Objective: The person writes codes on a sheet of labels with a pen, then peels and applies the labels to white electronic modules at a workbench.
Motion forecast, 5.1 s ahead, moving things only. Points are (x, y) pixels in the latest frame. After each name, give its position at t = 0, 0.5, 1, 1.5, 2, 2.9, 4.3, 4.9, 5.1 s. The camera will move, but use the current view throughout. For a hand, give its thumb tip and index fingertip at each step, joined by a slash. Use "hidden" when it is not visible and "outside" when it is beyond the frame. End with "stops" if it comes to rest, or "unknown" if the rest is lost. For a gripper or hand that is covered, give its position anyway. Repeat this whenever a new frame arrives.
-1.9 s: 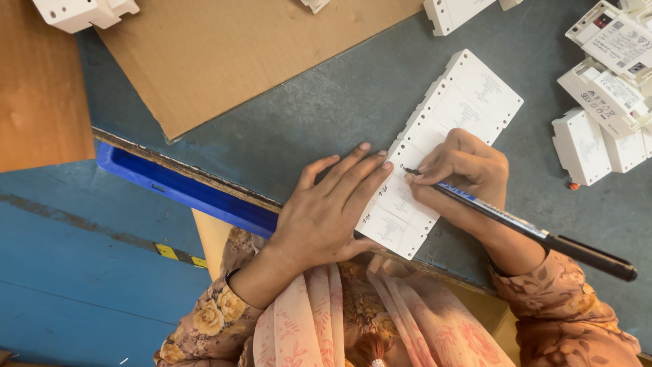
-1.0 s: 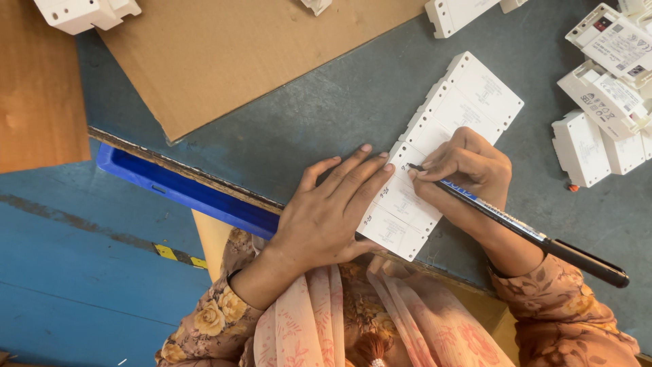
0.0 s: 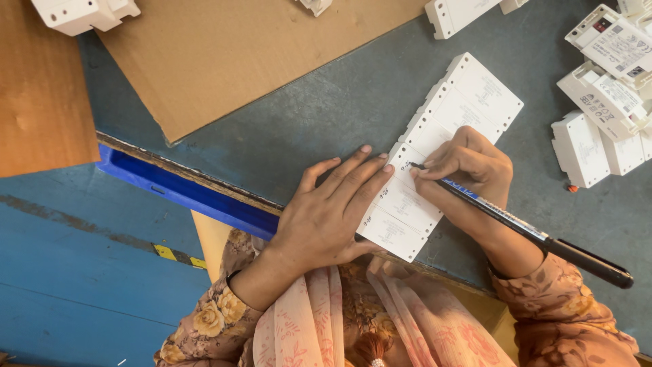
black marker pen: (520, 223) (557, 176) (527, 208) (529, 207) (535, 209) (531, 208) (552, 172) stops
left hand: (386, 252)/(386, 167) (404, 261)/(397, 138) (408, 255)/(395, 137) (409, 256)/(397, 137) (407, 255)/(396, 138) (407, 255)/(397, 139) (423, 235)/(414, 113) stops
right hand: (416, 173)/(432, 177) (443, 150)/(460, 149) (424, 164)/(439, 165) (425, 163)/(440, 164) (425, 165)/(443, 167) (425, 160)/(443, 164) (441, 133)/(455, 135) stops

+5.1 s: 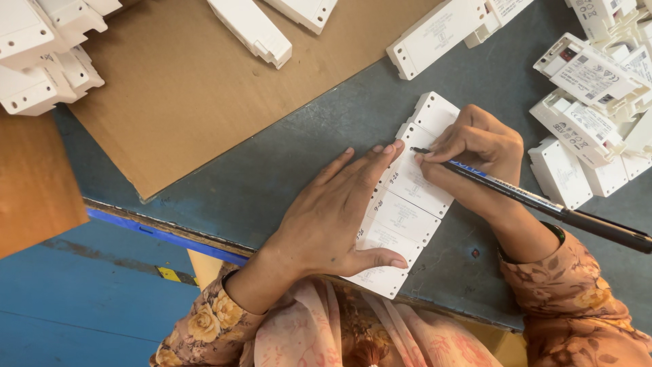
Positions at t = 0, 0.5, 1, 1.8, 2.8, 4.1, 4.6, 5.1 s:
black marker pen: (534, 199) (535, 200) (535, 200) (537, 198) (550, 170) stops
left hand: (404, 270)/(387, 147) (404, 270)/(386, 148) (404, 270)/(386, 148) (404, 270)/(386, 148) (415, 236)/(403, 117) stops
right hand: (421, 158)/(438, 159) (423, 158)/(441, 160) (423, 154)/(441, 159) (425, 152)/(443, 157) (434, 134)/(447, 135) (437, 132)/(453, 133) (438, 130)/(454, 132) (439, 125)/(453, 129)

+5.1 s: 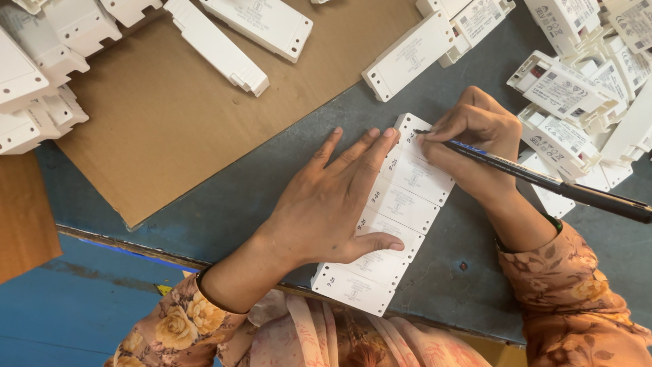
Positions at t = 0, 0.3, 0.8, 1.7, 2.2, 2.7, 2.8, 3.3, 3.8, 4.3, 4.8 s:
black marker pen: (535, 176) (537, 175) (588, 163) (388, 204) (376, 223) (354, 261) (345, 273) (452, 260) (509, 185) (412, 253) (473, 184)
row of white modules: (392, 214) (392, 214) (392, 214) (303, 229) (330, 218) (306, 251) (293, 262) hidden hidden hidden hidden
white electronic module: (547, 189) (547, 189) (547, 189) (547, 189) (547, 189) (547, 189) (547, 189) (547, 189) (521, 162) (383, 256) (374, 259)
white electronic module: (409, 56) (409, 56) (409, 56) (409, 56) (409, 56) (409, 56) (409, 56) (409, 56) (407, 25) (344, 148) (362, 199)
left hand: (399, 250)/(382, 134) (400, 250)/(381, 135) (353, 300)/(328, 199) (246, 259)/(270, 225) (230, 232)/(257, 202) (231, 248)/(260, 211) (229, 246)/(257, 212) (214, 266)/(211, 227) (397, 60)/outside (327, 160)/(332, 115) (343, 198)/(354, 161)
right hand: (424, 138)/(437, 142) (427, 138)/(443, 144) (548, 92)/(512, 72) (360, 166)/(372, 152) (343, 191)/(355, 175) (315, 237)/(323, 224) (307, 249)/(313, 237) (443, 212)/(442, 207) (496, 162)/(531, 146) (377, 244)/(385, 225) (440, 153)/(462, 134)

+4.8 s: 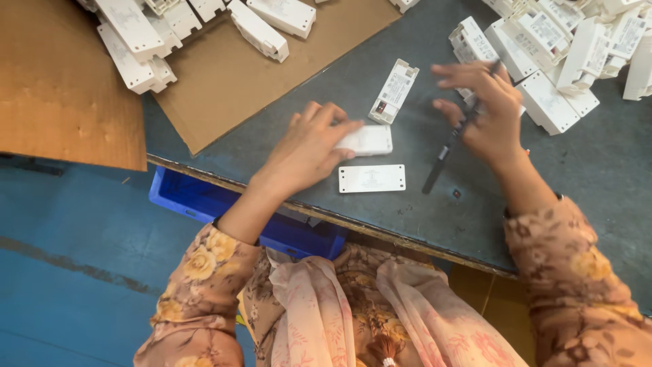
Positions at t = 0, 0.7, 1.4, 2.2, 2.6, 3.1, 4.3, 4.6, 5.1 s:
black marker pen: (458, 131) (446, 118) (466, 163) (467, 166) (464, 165) (452, 168) (465, 158) (466, 157) (473, 154)
white electronic module: (393, 91) (391, 110) (372, 123) stops
white electronic module: outside outside outside (406, 53) (373, 105) stops
white electronic module: hidden hidden hidden hidden hidden hidden (401, 57) (406, 57) (383, 58)
left hand: (351, 158)/(358, 127) (374, 134)/(380, 96) (424, 5)/outside (404, 76)/(424, 54) (393, 68)/(403, 56) unknown
right hand: (425, 108)/(440, 89) (398, 90)/(398, 85) (445, 126)/(453, 120) (446, 123)/(453, 120) (441, 124)/(448, 121) (431, 130)/(438, 125) (443, 118)/(450, 114) (444, 117)/(451, 113) (449, 111)/(456, 107)

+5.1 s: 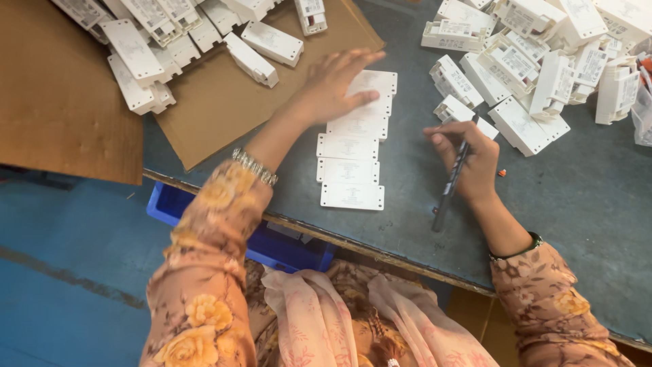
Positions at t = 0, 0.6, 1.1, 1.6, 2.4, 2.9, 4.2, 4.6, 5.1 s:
black marker pen: (455, 173) (380, 112) (484, 159) (435, 131) (438, 122) (443, 116) (475, 214) (443, 233) (440, 234)
white electronic module: (352, 196) (331, 202) (308, 222) (308, 213) stops
white electronic module: (348, 171) (332, 177) (316, 198) (318, 190) stops
white electronic module: (347, 148) (338, 153) (324, 174) (322, 165) (322, 165) (322, 165) (322, 165) (322, 165) (327, 161)
white electronic module: (358, 125) (353, 132) (350, 147) stops
white electronic module: (362, 105) (364, 111) (364, 129) stops
white electronic module: (369, 84) (375, 91) (380, 111) stops
white electronic module: (466, 117) (466, 117) (466, 122) (398, 97) (394, 91) stops
white electronic module: (455, 82) (455, 82) (455, 82) (455, 82) (416, 75) (406, 83) (413, 71) stops
pair of white modules: (529, 124) (529, 124) (529, 124) (529, 124) (529, 124) (529, 124) (436, 181) (402, 197) (401, 198)
left hand: (377, 104)/(381, 55) (325, 211)/(338, 200) (322, 238)/(317, 187) (326, 238)/(314, 178) (325, 241)/(315, 182) (319, 243)/(309, 182) (337, 231)/(321, 172) (332, 232)/(332, 156) (312, 225)/(337, 151)
right hand: (431, 133)/(438, 129) (362, 102)/(372, 83) (471, 135)/(491, 115) (422, 114)/(432, 98) (434, 93)/(444, 75) (431, 98)/(439, 79) (441, 212)/(469, 167) (408, 226)/(431, 187) (405, 228)/(427, 188)

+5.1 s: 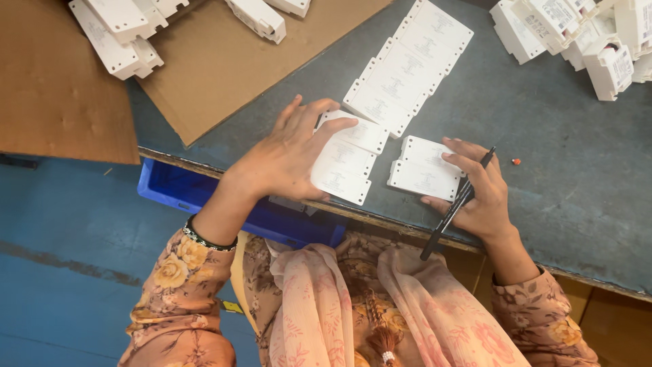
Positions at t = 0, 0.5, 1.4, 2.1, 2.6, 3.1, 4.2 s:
black marker pen: (458, 203) (454, 206) (446, 206) (475, 198) (542, 58) (515, 101) (471, 173)
white electronic module: (341, 186) (341, 186) (341, 186) (334, 186) (328, 181) (328, 181) (338, 182)
pair of white modules: (426, 168) (424, 172) (425, 173) (406, 189) stops
white electronic module: (517, 32) (517, 32) (517, 32) (517, 32) (510, 32) (499, 68) (425, 157)
left hand: (324, 198)/(352, 118) (331, 202)/(365, 114) (369, 77)/(394, 62) (354, 211)/(344, 160) (329, 176)/(315, 149) (328, 168)/(319, 151) (369, 216)/(364, 163)
right hand: (420, 197)/(446, 156) (417, 204)/(442, 160) (410, 203)/(435, 160) (439, 182)/(479, 143) (523, 48)/(562, 23) (505, 85)/(531, 72) (454, 139)/(463, 131)

